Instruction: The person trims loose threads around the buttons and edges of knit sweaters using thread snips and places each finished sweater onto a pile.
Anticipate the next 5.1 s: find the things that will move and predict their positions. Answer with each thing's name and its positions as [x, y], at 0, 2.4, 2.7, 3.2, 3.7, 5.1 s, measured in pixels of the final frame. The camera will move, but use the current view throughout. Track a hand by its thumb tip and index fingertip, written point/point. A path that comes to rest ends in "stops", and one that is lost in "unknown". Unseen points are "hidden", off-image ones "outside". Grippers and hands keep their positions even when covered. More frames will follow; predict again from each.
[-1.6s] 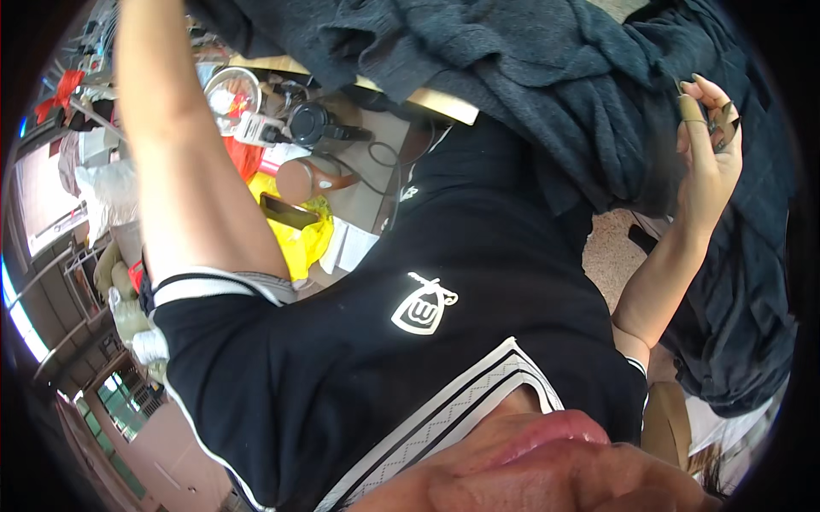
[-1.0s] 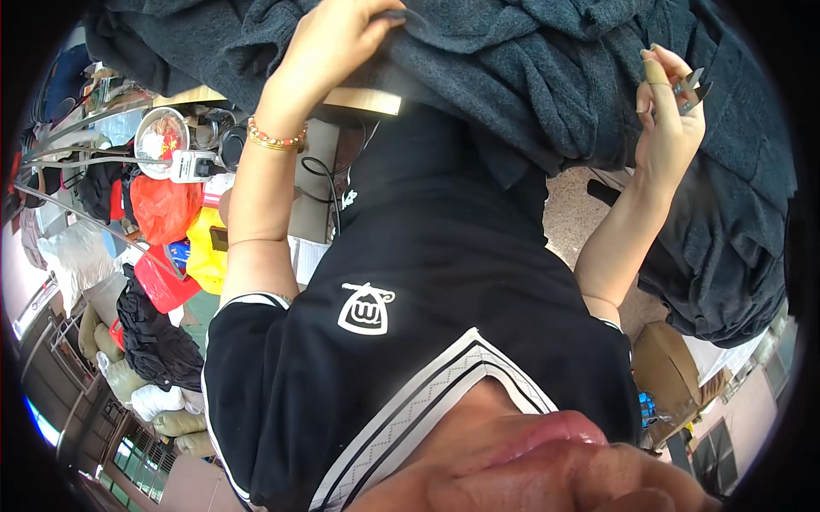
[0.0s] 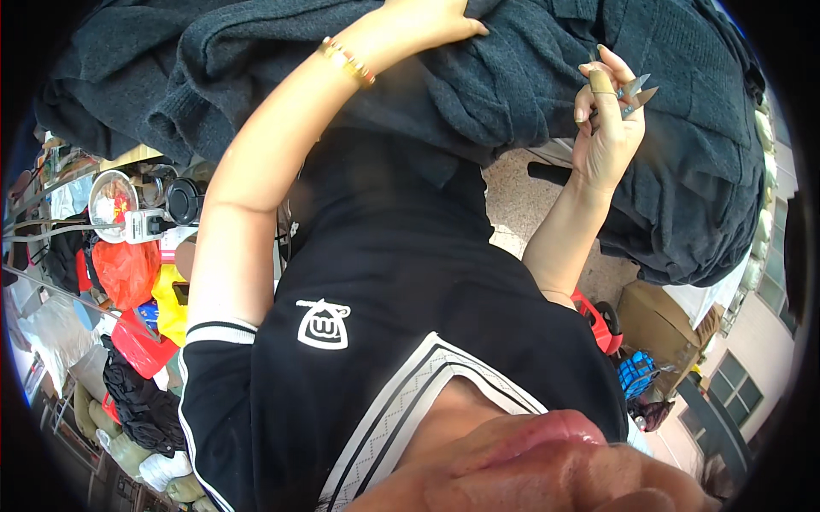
metal thread snips: [629, 99] hidden [311, 65] hidden hidden outside
dark grey buttoned knit sweater: [384, 83] [352, 118] [348, 137] [332, 153] [394, 97] [405, 95]
left hand: [471, 10]/outside [221, 50]/[210, 43] [326, 134]/[292, 160] [267, 113]/[279, 103] [335, 88]/[377, 19] [402, 71]/[382, 59]
right hand: [597, 76]/[600, 54] outside [293, 79]/[245, 67] [245, 63]/[210, 53] unknown

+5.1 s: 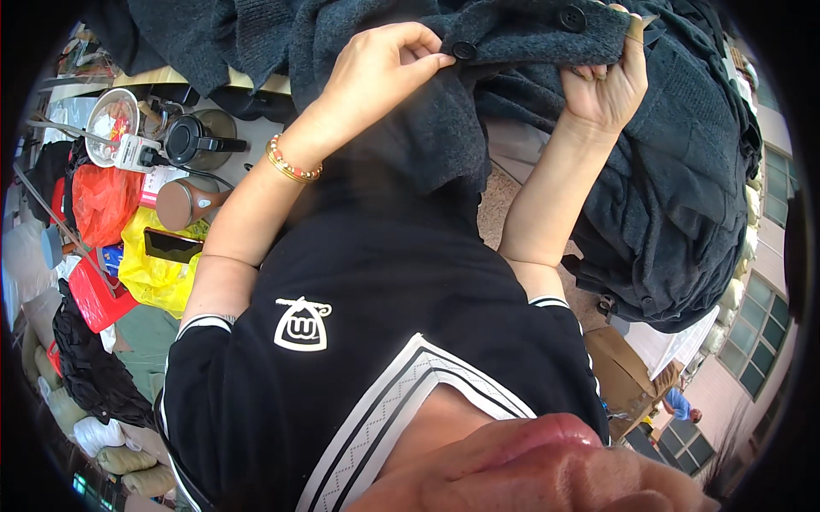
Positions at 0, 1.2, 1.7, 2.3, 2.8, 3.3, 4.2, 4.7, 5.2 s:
metal thread snips: [641, 24] hidden [536, 93] [529, 91] [522, 83] [516, 78] [612, 102] [614, 92] [631, 108]
dark grey buttoned knit sweater: [442, 83] [428, 102] [414, 109] [423, 105] [420, 104] [419, 102] [399, 107] [408, 106] [407, 107]
left hand: [444, 62]/[427, 49] [495, 40]/[482, 52] [503, 45]/[489, 59] [488, 41]/[496, 59] [485, 41]/[496, 61] [484, 39]/[494, 56] [453, 66]/[447, 63] [380, 56]/[380, 55] [364, 70]/[368, 71]
right hand: [638, 23]/[620, 11] [558, 57]/[548, 47] [521, 98]/[537, 56] [513, 103]/[528, 59] [511, 95]/[523, 55] [513, 87]/[524, 53] [572, 92]/[569, 87] [590, 84]/[585, 71] [632, 90]/[628, 89]

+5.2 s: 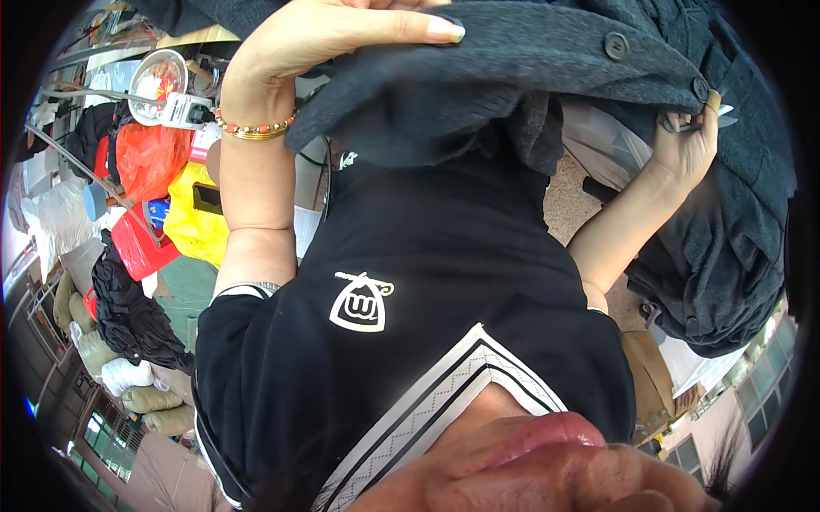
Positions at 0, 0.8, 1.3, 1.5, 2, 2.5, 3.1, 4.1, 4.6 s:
metal thread snips: [711, 118] [712, 119] [709, 121] [715, 120] [657, 94] [492, 69] [482, 73] [623, 60] [627, 11]
dark grey buttoned knit sweater: [487, 77] [454, 76] [445, 68] [435, 69] [469, 78] [454, 90] [437, 103] [475, 65] [535, 50]
left hand: [445, 32]/[448, 33] [387, 37]/[395, 56] [364, 48]/[388, 27] [336, 76]/[358, 9] [405, 72]/[428, 7] [428, 69]/outside [436, 83]/outside [299, 161]/[359, 99] outside
right hand: [713, 99]/[709, 97] [718, 101]/[710, 99] [716, 102]/[707, 98] [710, 99]/[703, 90] [576, 59]/[568, 18] [468, 85]/[469, 29] [473, 93]/[462, 37] [602, 67]/[615, 26] [614, 8]/[638, 11]

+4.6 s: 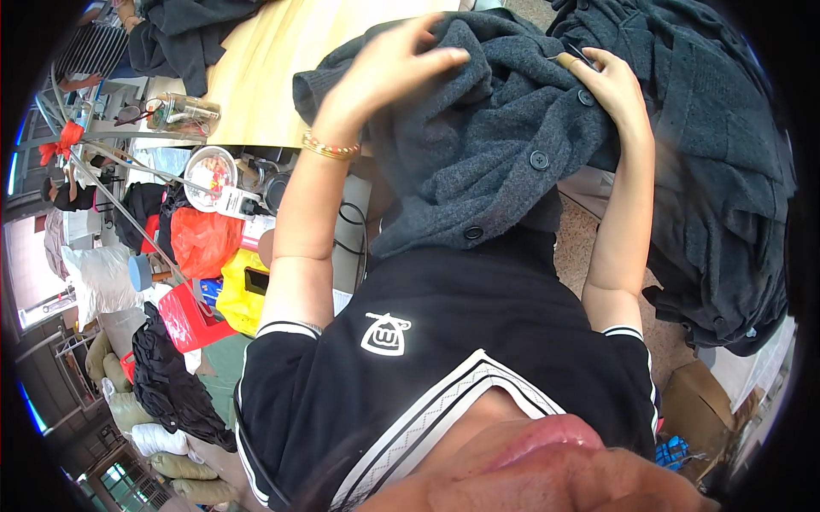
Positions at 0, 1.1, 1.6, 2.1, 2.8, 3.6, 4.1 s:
metal thread snips: [579, 56] [566, 67] hidden hidden hidden hidden [642, 51]
dark grey buttoned knit sweater: [493, 134] [451, 138] [458, 149] [464, 167] [285, 13] outside outside
dark grey buttoned knit sweater: hidden hidden hidden hidden [605, 117] [640, 156] [678, 142]
left hand: [462, 63]/[451, 22] [458, 39]/outside [419, 15]/[413, 10] [568, 76]/[519, 62] unknown
right hand: [566, 60]/[589, 51] [572, 80]/[573, 77] [588, 37]/[593, 52] unknown

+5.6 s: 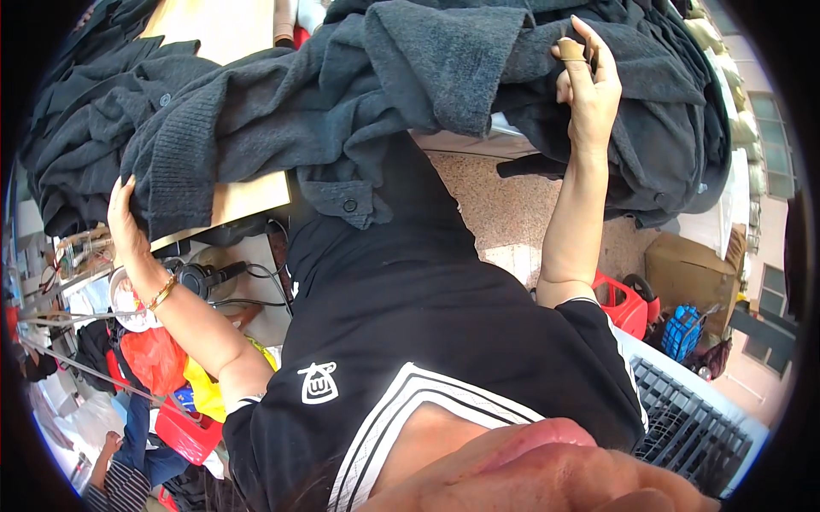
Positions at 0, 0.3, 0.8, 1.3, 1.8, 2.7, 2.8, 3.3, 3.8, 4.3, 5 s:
metal thread snips: hidden [446, 72] [327, 226] [350, 182] [379, 89] [385, 142] [388, 139] [321, 133] [309, 143] [306, 141] [311, 87]
dark grey buttoned knit sweater: [372, 96] [340, 106] [360, 104] [338, 105] [326, 115] [320, 141] [317, 142] [345, 178] [344, 183] [348, 183] [360, 142]
left hand: [124, 183]/[125, 173] [128, 166]/[116, 154] [359, 135]/[352, 96] [152, 177]/[146, 171] [371, 184]/[347, 127] [212, 133]/[226, 121] [216, 129]/[228, 114] [272, 159]/[273, 138] [285, 163]/[277, 141] [293, 160]/[281, 152] [419, 231]/[418, 228]
right hand: [565, 45]/[574, 24] [407, 87]/[411, 50] [329, 243]/[335, 232] [338, 212]/[327, 216] [346, 109]/[328, 88] [362, 151]/[354, 120] [362, 153]/[354, 121] [310, 149]/[292, 116] [306, 162]/[281, 126] [312, 155]/[286, 128] [285, 116]/[294, 89]

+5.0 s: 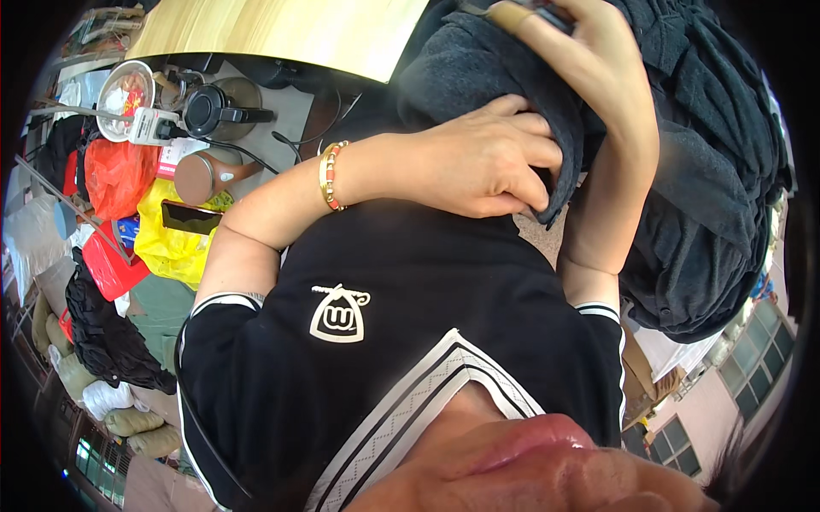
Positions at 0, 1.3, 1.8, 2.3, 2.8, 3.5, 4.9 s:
metal thread snips: [548, 13] hidden hidden hidden [642, 117] [633, 117] hidden
dark grey buttoned knit sweater: [506, 83] [583, 99] [570, 87] [566, 103] [573, 101] [581, 102] [531, 96]
left hand: [520, 209]/[522, 207] [490, 97]/[508, 67] [448, 74]/[456, 52] [550, 82]/[563, 68] [553, 61]/[563, 49] [584, 53]/[590, 36] [494, 32]/[513, 35]

